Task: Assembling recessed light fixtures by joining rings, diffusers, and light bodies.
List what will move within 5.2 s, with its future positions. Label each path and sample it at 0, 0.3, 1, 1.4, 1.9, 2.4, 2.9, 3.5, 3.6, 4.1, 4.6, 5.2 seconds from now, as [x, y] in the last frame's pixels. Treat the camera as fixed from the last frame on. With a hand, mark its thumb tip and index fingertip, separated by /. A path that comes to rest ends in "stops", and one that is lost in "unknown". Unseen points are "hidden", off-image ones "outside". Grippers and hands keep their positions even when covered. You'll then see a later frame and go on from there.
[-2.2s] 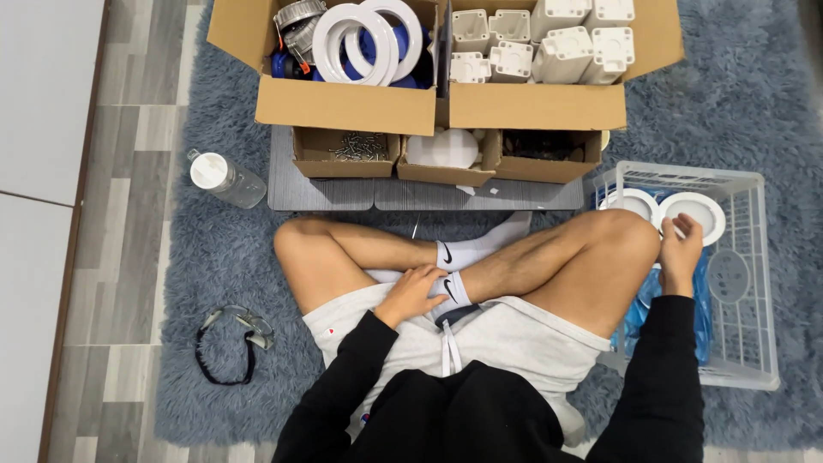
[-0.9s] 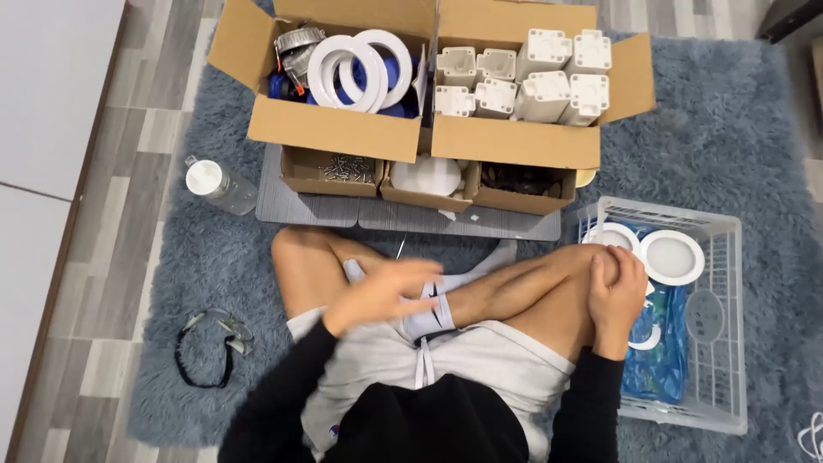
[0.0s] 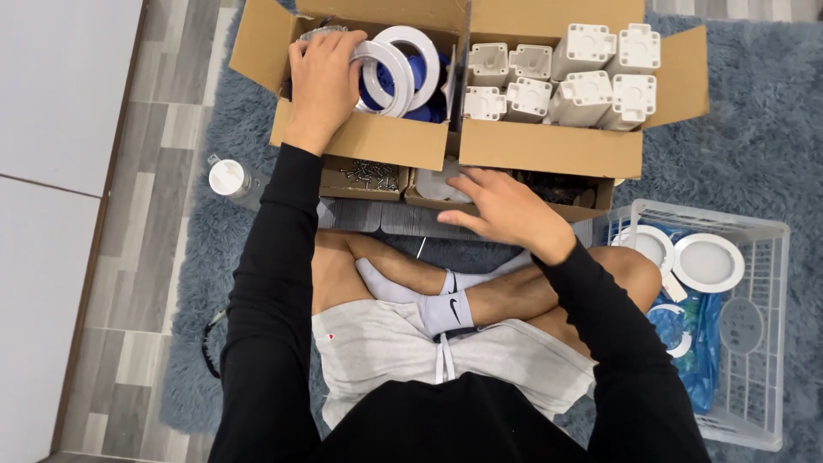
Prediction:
white plastic trim ring: [368, 77] [367, 83] [472, 149] [480, 158] [483, 150] [491, 154] [491, 157] [493, 158] [492, 161] [494, 158] stops
white round diffuser disc: [447, 180] [440, 179] hidden hidden [492, 218] [540, 160] [501, 147] [495, 156] stops
left hand: [354, 62]/[362, 38] [354, 80]/[365, 68] [455, 157]/[487, 163] [470, 169]/[495, 179] [481, 186]/[489, 176] [472, 187]/[475, 159] [471, 187]/[470, 154] [474, 187]/[471, 157] [476, 187]/[473, 159] [479, 183]/[473, 160] [395, 99]/[381, 72] [338, 44]/[318, 10]
right hand: [443, 218]/[453, 184] [427, 213]/[434, 186] [430, 179]/[443, 153] [449, 216]/[457, 193] [513, 225]/[505, 230] [560, 165]/[576, 139] [522, 147]/[526, 128] [512, 148]/[517, 133] [508, 150]/[513, 135] [502, 148]/[503, 143] [558, 215]/[566, 203] [586, 237]/[598, 222]

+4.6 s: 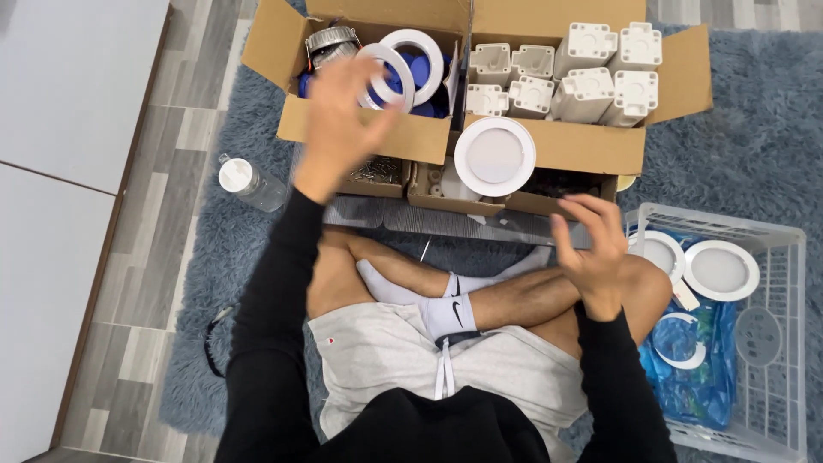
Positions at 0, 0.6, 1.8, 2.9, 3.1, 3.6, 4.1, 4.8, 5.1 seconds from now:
metal light body with orange clips: [331, 40] [342, 42] [333, 13] [517, 235] [517, 216] [501, 159] stops
left hand: [397, 101]/[384, 75] [346, 53]/[328, 21] [340, 12]/outside [517, 268]/[522, 226] [506, 255]/[501, 186] [481, 175]/[482, 140] [478, 170]/[475, 144] [483, 171]/[476, 144] [484, 179]/[489, 142]
right hand: [556, 214]/[563, 202] [586, 239]/[597, 224] [585, 240]/[591, 227] [529, 251]/[548, 211] [529, 227]/[547, 192] [520, 167]/[523, 144] [514, 162]/[516, 145] stops

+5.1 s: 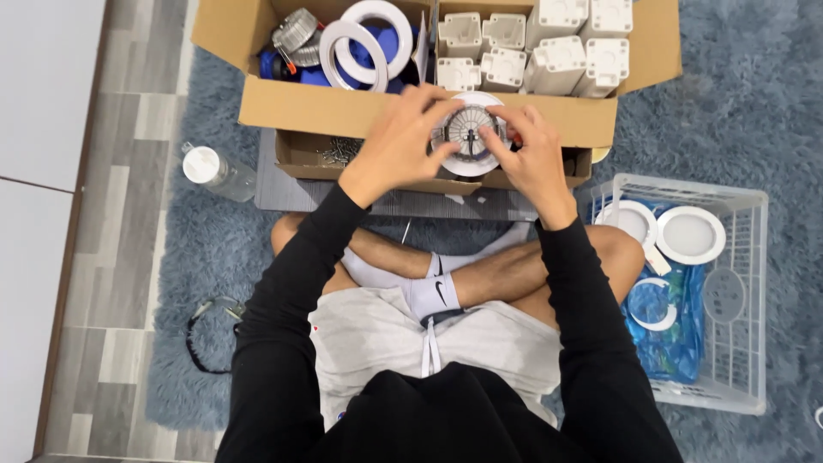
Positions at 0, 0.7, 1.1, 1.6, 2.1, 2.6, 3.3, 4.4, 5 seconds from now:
white plastic trim ring: [473, 134] [489, 144] [500, 233] [475, 258] [466, 268] [521, 268] [789, 250] [695, 228] [695, 228]
white round diffuser disc: hidden hidden hidden hidden hidden [521, 267] [790, 250] [695, 228] [695, 228]
metal light body with orange clips: [471, 131] [480, 142] [481, 231] [459, 257] [455, 271] [501, 265] hidden hidden hidden
left hand: [457, 149]/[460, 110] [482, 181]/[490, 123] [481, 271]/[490, 202] [468, 294]/[464, 231] [471, 302]/[458, 240] [473, 301]/[475, 253] [467, 298]/[471, 270] [437, 269]/[446, 238] [350, 51]/[367, 18]
right hand: [482, 132]/[489, 111] [506, 149]/[522, 114] [487, 286]/[510, 168] [474, 291]/[475, 198] [478, 301]/[464, 213] [547, 258]/[543, 249] [799, 278]/[789, 266] [699, 245]/[711, 235] [592, 227]/[597, 228]

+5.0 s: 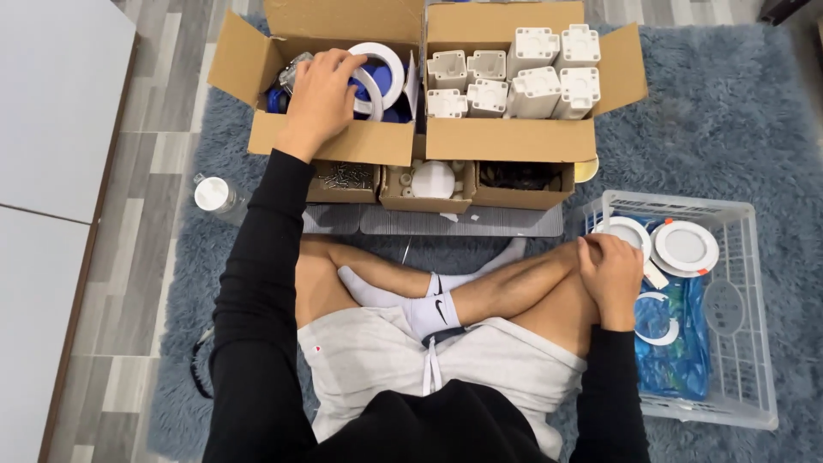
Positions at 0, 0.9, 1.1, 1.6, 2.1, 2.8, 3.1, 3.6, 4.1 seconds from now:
white plastic trim ring: [354, 94] [462, 135] stops
white round diffuser disc: [433, 180] [433, 180] [433, 180] [433, 180] [438, 181] [433, 183] [435, 180] [455, 131] [464, 131]
left hand: [348, 89]/[362, 60] [466, 160]/[475, 156] [468, 173]/[472, 159] [429, 203]/[432, 188] [469, 220]/[443, 202] [438, 206]/[440, 179] [424, 196]/[438, 166] [460, 156]/[450, 101] [469, 156]/[462, 114]

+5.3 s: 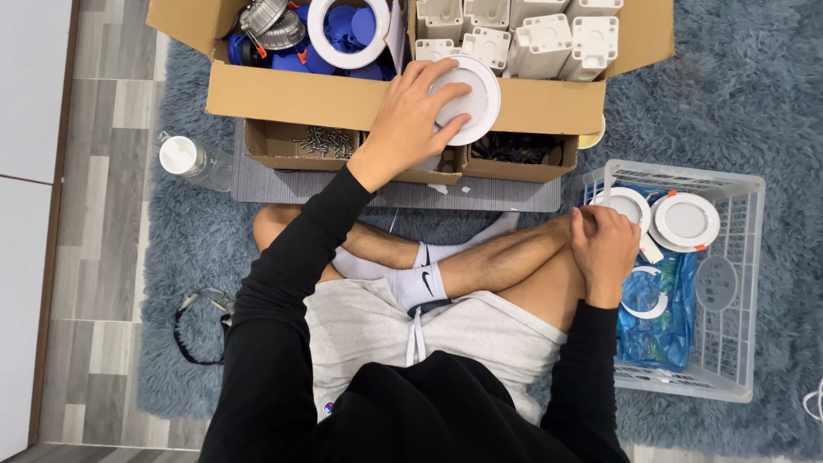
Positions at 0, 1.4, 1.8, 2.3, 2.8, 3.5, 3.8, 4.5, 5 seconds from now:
metal light body with orange clips: [264, 14] [264, 14] [265, 9] outside outside [420, 240] [434, 256] [453, 237] [470, 145]
left hand: [464, 116]/[463, 93] [349, 33]/outside [277, 25]/outside outside outside [422, 269]/[416, 198] [448, 288]/[424, 214] [437, 258]/[431, 214] [449, 150]/[447, 117]
right hand: [576, 212]/[582, 214] [577, 212]/[583, 213] [577, 212]/[584, 214] [580, 214]/[585, 216] [580, 212]/[586, 216] [460, 284]/[474, 254] [450, 287]/[457, 266] [487, 242]/[488, 223] [496, 144]/[497, 121]

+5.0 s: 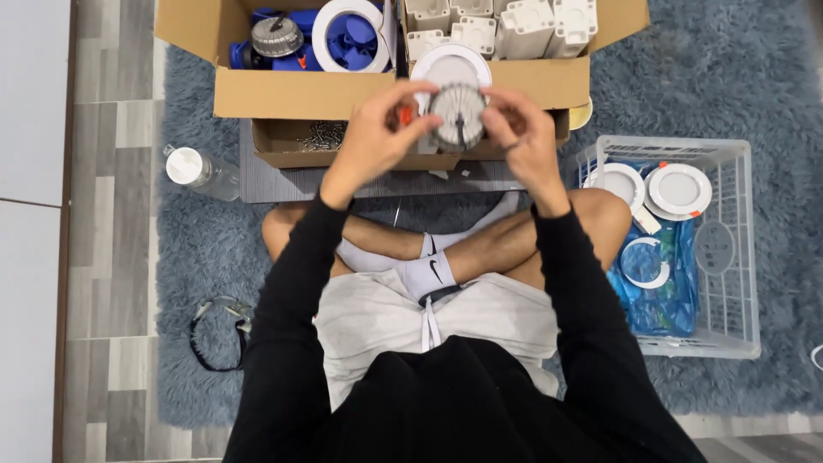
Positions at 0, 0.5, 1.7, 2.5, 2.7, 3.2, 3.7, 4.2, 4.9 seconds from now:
white plastic trim ring: [451, 84] [451, 84] [447, 83] [455, 85] [457, 83] [456, 84] [475, 167] [458, 230] [458, 239]
metal light body with orange clips: [458, 114] [452, 78] [449, 78] [451, 84] [451, 84] [450, 87] [456, 171] [440, 234] [439, 241]
left hand: [438, 121]/[434, 89] [439, 80]/[430, 58] [434, 79]/[424, 62] [452, 119]/[463, 62] [453, 118]/[460, 67] [456, 119]/[458, 69] [463, 205]/[463, 141] [451, 271]/[446, 208] [457, 278]/[444, 215]
right hand: [482, 114]/[481, 93] [475, 75]/[472, 56] [468, 76]/[469, 58] [465, 77]/[466, 60] [466, 76]/[467, 59] [463, 77]/[468, 60] [478, 222]/[495, 113] [441, 282]/[459, 181] [458, 279]/[457, 186]

